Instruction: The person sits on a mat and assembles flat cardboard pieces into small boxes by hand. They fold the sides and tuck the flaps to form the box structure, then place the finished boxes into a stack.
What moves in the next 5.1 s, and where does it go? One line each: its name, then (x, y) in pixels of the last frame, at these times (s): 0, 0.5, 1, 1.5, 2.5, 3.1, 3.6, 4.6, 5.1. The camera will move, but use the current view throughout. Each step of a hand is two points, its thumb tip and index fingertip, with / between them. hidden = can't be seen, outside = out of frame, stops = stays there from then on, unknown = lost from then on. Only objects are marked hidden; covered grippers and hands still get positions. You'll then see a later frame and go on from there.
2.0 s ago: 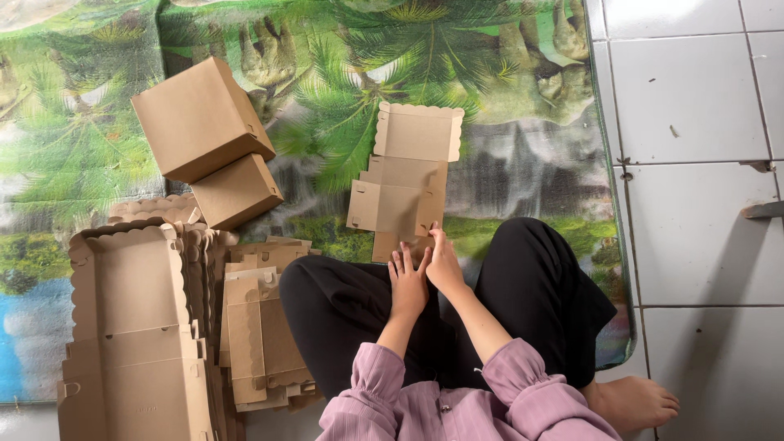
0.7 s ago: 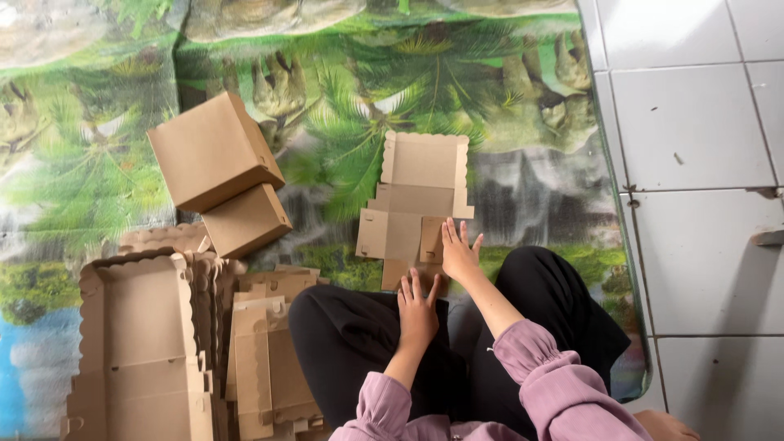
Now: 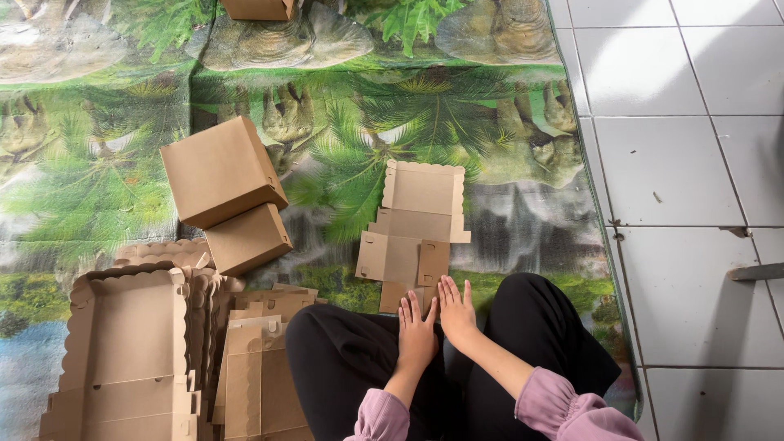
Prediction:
small scalloped cardboard box blank: (415, 235) (416, 234) (417, 235) (419, 237) (429, 243) stops
left hand: (429, 325)/(435, 297) (427, 331)/(435, 297) (428, 332)/(436, 298) (406, 317)/(388, 292) (399, 303)/(376, 299) (430, 318)/(414, 288) (432, 324)/(416, 294) (448, 344)/(418, 313) (448, 346)/(418, 304)
right hand: (445, 310)/(440, 283) (445, 273)/(442, 249) (446, 290)/(440, 263) (451, 319)/(443, 290) (455, 314)/(456, 282) (456, 315)/(454, 280) (442, 304)/(426, 277) (413, 299)/(404, 268) (413, 281)/(403, 248)

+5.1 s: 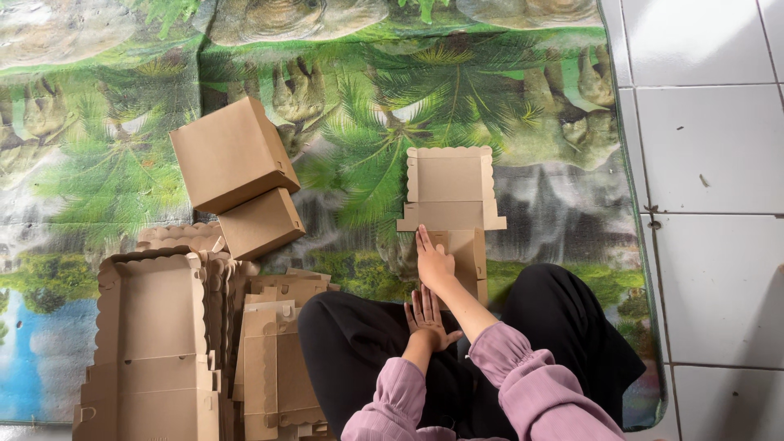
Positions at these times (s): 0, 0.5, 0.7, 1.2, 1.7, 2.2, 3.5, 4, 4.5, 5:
right hand: (428, 267)/(418, 233) (432, 271)/(419, 239) (430, 280)/(420, 251) (425, 280)/(420, 255) (434, 260)/(419, 228) (425, 282)/(421, 251) (483, 251)/(474, 216) (475, 259)/(468, 223) stops

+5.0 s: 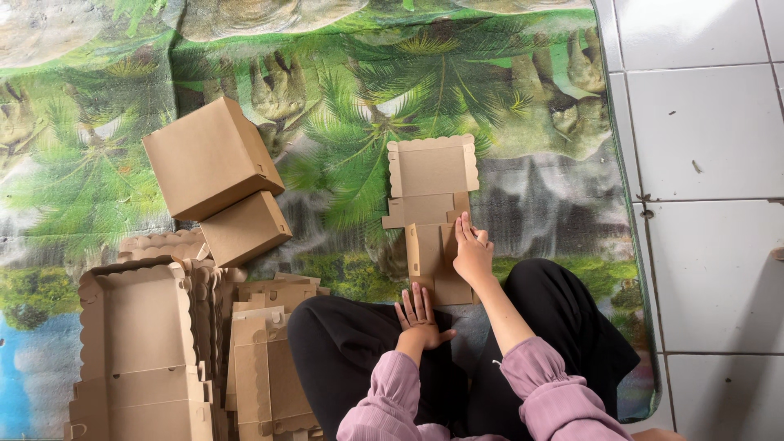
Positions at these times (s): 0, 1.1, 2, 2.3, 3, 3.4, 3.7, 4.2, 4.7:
right hand: (470, 259)/(459, 222) (469, 259)/(459, 222) (469, 258)/(459, 222) (469, 258)/(459, 222) (471, 243)/(460, 206) (471, 237)/(460, 199) (468, 236)/(461, 200) (477, 242)/(470, 206) (472, 246)/(461, 209)

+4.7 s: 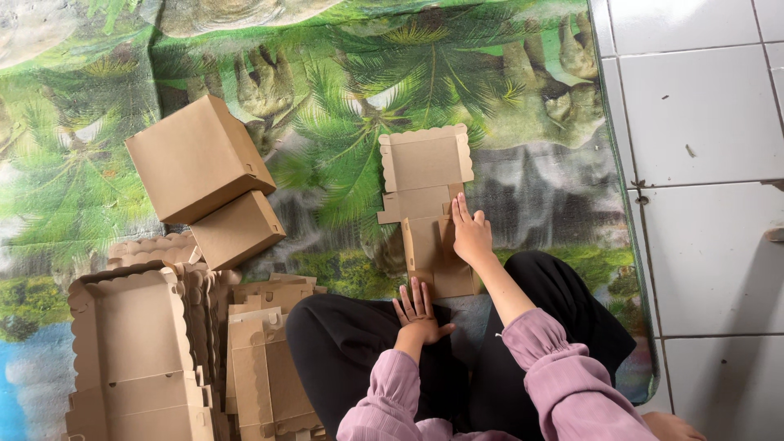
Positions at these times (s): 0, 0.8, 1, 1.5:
right hand: (468, 239)/(456, 203) (480, 228)/(464, 202) (462, 216)/(441, 200) (409, 252)/(392, 238)

